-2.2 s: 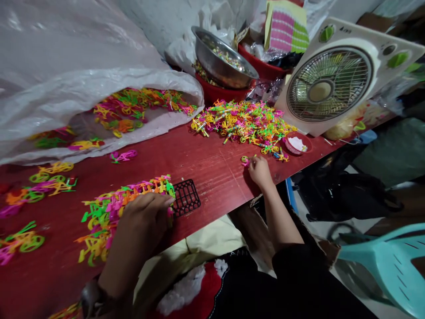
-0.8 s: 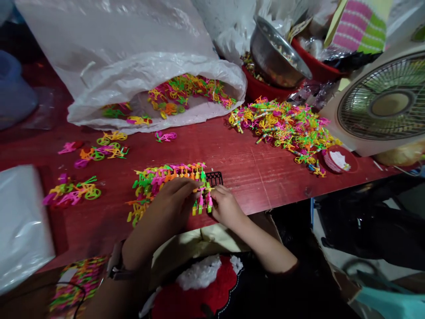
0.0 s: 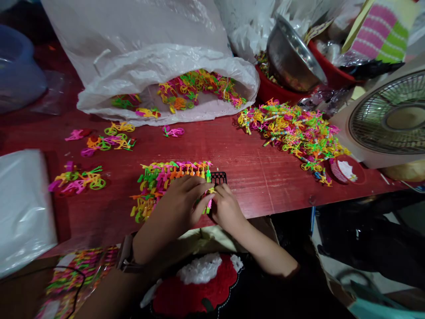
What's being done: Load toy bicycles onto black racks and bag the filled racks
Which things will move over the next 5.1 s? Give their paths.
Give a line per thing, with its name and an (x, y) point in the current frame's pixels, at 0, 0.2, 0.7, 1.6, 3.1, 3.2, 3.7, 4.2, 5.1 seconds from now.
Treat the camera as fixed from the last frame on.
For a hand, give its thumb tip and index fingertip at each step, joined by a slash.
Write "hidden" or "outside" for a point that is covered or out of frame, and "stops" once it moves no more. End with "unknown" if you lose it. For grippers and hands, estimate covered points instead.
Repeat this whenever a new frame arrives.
black rack with rows of toy bicycles: (181, 190) (182, 190) (181, 195) (177, 196) (174, 197) (174, 198) (176, 199) (175, 198) (173, 194)
pink and yellow toy bicycle: (209, 200) (210, 201) (212, 205) (204, 216) hidden hidden hidden hidden hidden
toy bicycle with blue wheel: (321, 176) (321, 176) (323, 174) (254, 186) (212, 193) stops
yellow and orange toy bicycle: hidden hidden hidden hidden hidden hidden hidden (275, 182) (278, 168)
left hand: (210, 194)/(215, 188) (211, 194)/(218, 189) (214, 192)/(212, 199) (209, 202)/(211, 203) (206, 207)/(209, 200) (207, 207)/(211, 199) (215, 186)/(207, 181) (212, 183)/(206, 178) (205, 200)/(207, 198)
right hand: (214, 204)/(206, 202) (213, 201)/(207, 198) (322, 178)/(323, 175) (241, 188)/(244, 185) (246, 173)/(243, 167) (285, 164)/(287, 158) (271, 183)/(280, 171) (275, 186)/(274, 181) (283, 172)/(280, 167)

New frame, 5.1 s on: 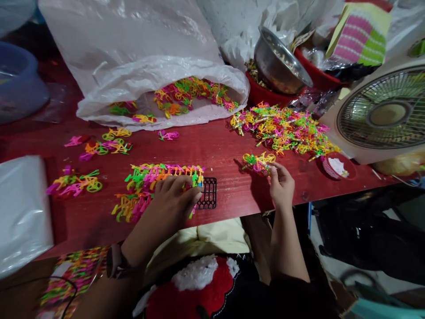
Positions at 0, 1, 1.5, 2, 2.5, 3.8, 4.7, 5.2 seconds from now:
yellow and orange toy bicycle: (265, 164) (205, 204) (200, 205) (199, 203) hidden hidden hidden hidden
green and pink toy bicycle: hidden hidden hidden (250, 164) (252, 170) (249, 165) (210, 188) (205, 189)
left hand: (197, 197)/(199, 195) (201, 204)/(203, 192) (201, 197)/(202, 199) (201, 211)/(197, 197) (194, 216)/(196, 207) (196, 209)/(197, 210) stops
right hand: (272, 168)/(270, 164) (206, 208)/(199, 207) (206, 207)/(197, 204) (240, 178)/(227, 172) (245, 179)/(236, 176) (252, 167)/(253, 163) (205, 191)/(202, 189) (208, 192)/(204, 192)

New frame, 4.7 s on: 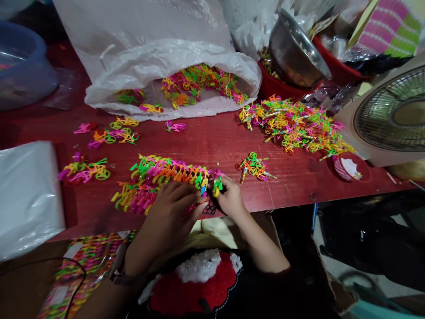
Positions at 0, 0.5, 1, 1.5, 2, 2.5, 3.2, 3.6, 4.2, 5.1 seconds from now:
black rack with rows of toy bicycles: (167, 186) (166, 185) (167, 187) (167, 187) (166, 186) (170, 181) (174, 180) (173, 179) (170, 181) (171, 184)
green and pink toy bicycle: (217, 183) (211, 183) (209, 185) (210, 186) (209, 186) (211, 174) stops
orange and green toy bicycle: (248, 167) (248, 167) (248, 167) (248, 167) (248, 167) (247, 166) (219, 196) (212, 199) (207, 201) (204, 204)
left hand: (203, 205)/(203, 205) (203, 202)/(202, 203) (202, 203)/(203, 202) (203, 204)/(201, 205) (201, 204)/(202, 204) (206, 190)/(207, 188) (206, 189)/(206, 187) (210, 195)/(210, 186) (210, 192)/(212, 191) (208, 210)/(206, 189)
right hand: (211, 186)/(209, 184) (214, 187)/(210, 187) (213, 187)/(210, 186) (214, 187)/(211, 187) (213, 188)/(209, 186) (246, 178)/(246, 180) (211, 197)/(206, 197) (214, 202)/(207, 202) (210, 199)/(201, 197) (252, 174)/(253, 175)

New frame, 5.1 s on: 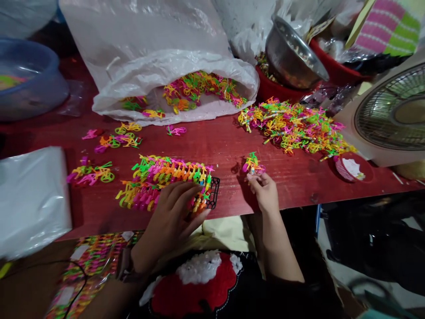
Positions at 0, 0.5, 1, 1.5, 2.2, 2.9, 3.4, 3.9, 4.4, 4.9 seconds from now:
magenta and yellow toy bicycle: (254, 168) (259, 163) (252, 173) (254, 198) (227, 172) (217, 178) stops
green toy bicycle with lime wheels: (252, 160) (252, 158) (229, 176) (221, 202) (201, 190) (185, 181) (191, 179) (192, 179) (194, 180) (217, 153)
left hand: (205, 209)/(203, 189) (194, 203)/(196, 194) (206, 200)/(208, 182) (209, 206)/(223, 194) unknown
right hand: (249, 174)/(251, 176) (260, 169)/(259, 167) (252, 183)/(246, 189) (250, 203)/(240, 213) (223, 180)/(224, 177) (220, 184)/(213, 184) (217, 184)/(213, 173) (218, 177)/(215, 171) stops

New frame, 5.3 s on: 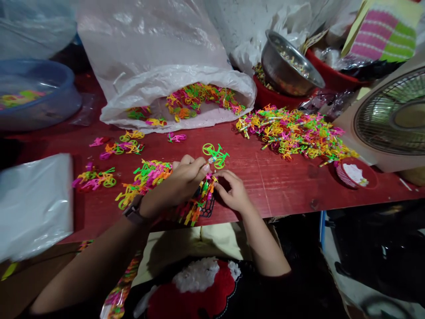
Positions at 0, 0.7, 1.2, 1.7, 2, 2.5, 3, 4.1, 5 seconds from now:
green toy bicycle with lime wheels: (215, 155) (230, 201) (216, 214) (210, 209) (207, 209) (204, 206) (207, 201) (207, 196) (204, 199)
orange and red toy bicycle: hidden hidden hidden hidden hidden hidden (271, 161) (217, 186) (213, 177)
left hand: (208, 169)/(207, 177) (210, 212)/(218, 203) (193, 206)/(197, 193) (207, 217)/(209, 201) (208, 215)/(209, 202) (205, 209)/(208, 204) (208, 205)/(209, 200) (208, 201)/(208, 197) (203, 205)/(205, 196)
right hand: (215, 183)/(212, 178) (211, 214)/(212, 204) (208, 215)/(205, 213) (210, 219)/(202, 215) (208, 218)/(202, 214) (230, 198)/(225, 193) (269, 169)/(272, 161) (220, 193)/(212, 187) (257, 161)/(260, 160)

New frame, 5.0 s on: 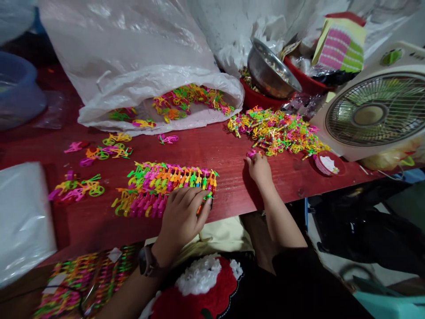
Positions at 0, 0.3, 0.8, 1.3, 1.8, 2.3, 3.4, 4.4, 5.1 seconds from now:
black rack with rows of toy bicycles: (167, 191) (168, 188) (169, 185) (168, 183) (166, 182) (167, 181) (167, 182) (158, 182) (153, 177)
pink toy bicycle with yellow wheel: (253, 154) (248, 182) (235, 193) (221, 195) (213, 200) (236, 189) (213, 200) hidden hidden
left hand: (207, 202)/(209, 193) (205, 198)/(209, 190) (204, 195)/(208, 189) (203, 194)/(207, 187) (206, 193)/(206, 186) (204, 193)/(206, 187) (211, 196)/(208, 183) (30, 229)/(19, 231) outside
right hand: (250, 158)/(252, 157) (234, 185)/(236, 182) (222, 194)/(218, 192) (209, 198)/(208, 200) (213, 204)/(205, 201) (219, 192)/(223, 194) (212, 200)/(210, 203) (166, 242)/(158, 235) (173, 235)/(165, 221)

